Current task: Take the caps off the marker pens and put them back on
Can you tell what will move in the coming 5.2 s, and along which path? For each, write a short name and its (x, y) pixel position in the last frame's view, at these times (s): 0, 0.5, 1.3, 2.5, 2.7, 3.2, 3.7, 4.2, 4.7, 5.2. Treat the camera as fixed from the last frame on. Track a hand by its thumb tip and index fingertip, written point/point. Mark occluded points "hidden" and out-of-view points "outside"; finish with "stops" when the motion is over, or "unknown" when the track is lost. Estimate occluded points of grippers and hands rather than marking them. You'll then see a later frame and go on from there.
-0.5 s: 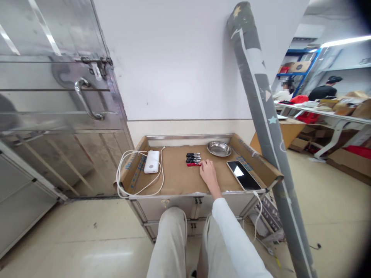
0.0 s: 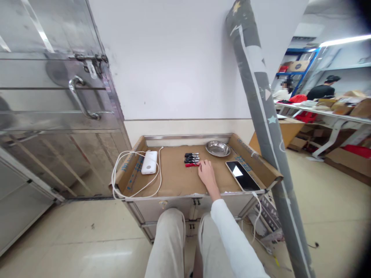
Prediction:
red marker pen: (192, 164) (192, 164) (192, 164) (192, 164) (192, 164) (194, 161) (194, 161) (190, 160) (177, 158) (175, 159)
right hand: (202, 166)/(198, 165) (200, 167)/(198, 165) (199, 162)/(198, 161) (197, 160)/(195, 160) (195, 161)/(192, 160) (200, 158)/(198, 159) (201, 159)/(199, 158) (197, 162)/(194, 156) (200, 167)/(194, 166) (199, 166)/(194, 163)

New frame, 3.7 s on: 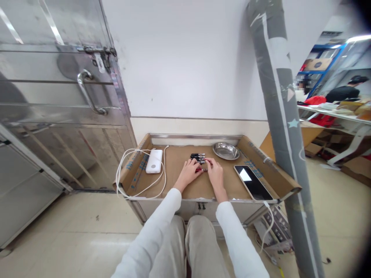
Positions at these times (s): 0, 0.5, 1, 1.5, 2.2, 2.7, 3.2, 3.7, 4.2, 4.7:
red marker pen: (201, 163) (196, 162) (183, 159) stops
left hand: (202, 171)/(201, 169) (197, 163)/(197, 163) (182, 160)/(185, 159) (193, 166)/(195, 165) (194, 166)/(196, 166) (194, 167)/(197, 168) (193, 166)/(195, 167) (193, 166)/(196, 166) (197, 168)/(197, 167) (194, 166)/(195, 164)
right hand: (208, 161)/(205, 160) (204, 165)/(201, 157) (206, 169)/(200, 167) (205, 168)/(200, 164) (201, 166)/(198, 166) (202, 165)/(199, 166) (202, 165)/(198, 166) (199, 166)/(196, 167) (208, 163)/(207, 162) (209, 163)/(207, 163)

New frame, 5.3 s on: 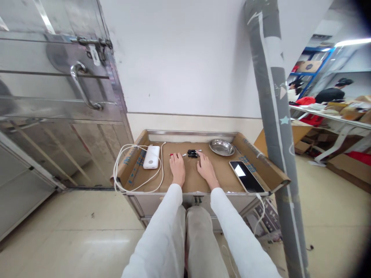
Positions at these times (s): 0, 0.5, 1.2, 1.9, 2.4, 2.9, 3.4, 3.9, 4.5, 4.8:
black marker pen: (194, 156) (194, 156) (194, 156) (194, 156) (194, 156) (194, 156) (195, 155) (193, 160) (186, 157) (179, 157)
left hand: (179, 159)/(180, 157) (179, 159)/(180, 156) (191, 161)/(191, 162) (191, 162)/(191, 162) (191, 162)/(192, 162) (192, 162)/(194, 162) (192, 161)/(197, 156) (193, 163)/(192, 163) (187, 161)/(188, 158) (181, 160)/(181, 158)
right hand: (200, 162)/(197, 151) (200, 162)/(196, 159) (197, 161)/(195, 162) (197, 161)/(195, 162) (199, 161)/(197, 162) (197, 162)/(194, 160) (202, 158)/(200, 157) (201, 158)/(199, 158) (194, 164)/(192, 152) (199, 162)/(197, 153)

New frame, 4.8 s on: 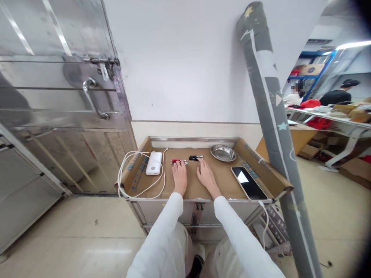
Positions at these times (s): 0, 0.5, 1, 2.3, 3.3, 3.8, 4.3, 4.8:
black marker pen: (195, 159) (195, 159) (197, 159) (199, 168) (179, 168) (178, 167) stops
left hand: (182, 167)/(183, 164) (183, 166)/(183, 164) (190, 163)/(192, 161) (201, 169)/(200, 167) (180, 170)/(181, 167) (185, 168)/(182, 162) (186, 169)/(183, 163) (188, 164)/(188, 162)
right hand: (200, 168)/(198, 159) (201, 164)/(199, 159) (201, 164)/(200, 163) (207, 160)/(205, 160) (203, 167)/(199, 162) (200, 163)/(196, 157) stops

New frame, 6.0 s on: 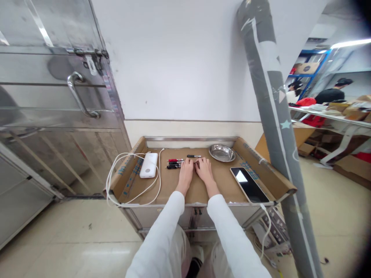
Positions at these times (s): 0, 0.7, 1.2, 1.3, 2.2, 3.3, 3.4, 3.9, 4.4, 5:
black marker pen: (194, 156) (194, 156) (194, 156) (194, 156) (192, 162) (177, 166) (176, 170) (174, 173) (173, 172) (184, 169)
left hand: (190, 165)/(192, 164) (191, 165)/(195, 165) (191, 164)/(196, 159) (193, 162)/(197, 156) (191, 165)/(192, 163) (178, 171)/(179, 166) (182, 171)/(184, 167) (191, 173)/(194, 174) (180, 170)/(181, 164) (186, 172)/(184, 168)
right hand: (197, 164)/(196, 163) (196, 165)/(195, 165) (201, 163)/(200, 163) (204, 161)/(202, 162) (200, 163)/(198, 163) (197, 172)/(196, 166) stops

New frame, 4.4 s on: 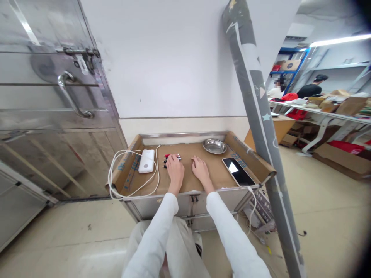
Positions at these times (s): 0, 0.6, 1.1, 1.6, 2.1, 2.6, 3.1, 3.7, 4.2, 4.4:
black marker pen: (170, 165) (180, 162) (185, 157) (187, 157) (184, 153) (189, 154) (189, 157) stops
left hand: (177, 163)/(177, 158) (182, 165)/(181, 161) (186, 156)/(185, 155) (184, 155)/(184, 152) (183, 155)/(184, 153) (185, 156)/(187, 154) (187, 158)/(187, 159) (186, 164)/(186, 162) (186, 160)/(188, 161) (186, 158)/(187, 160)

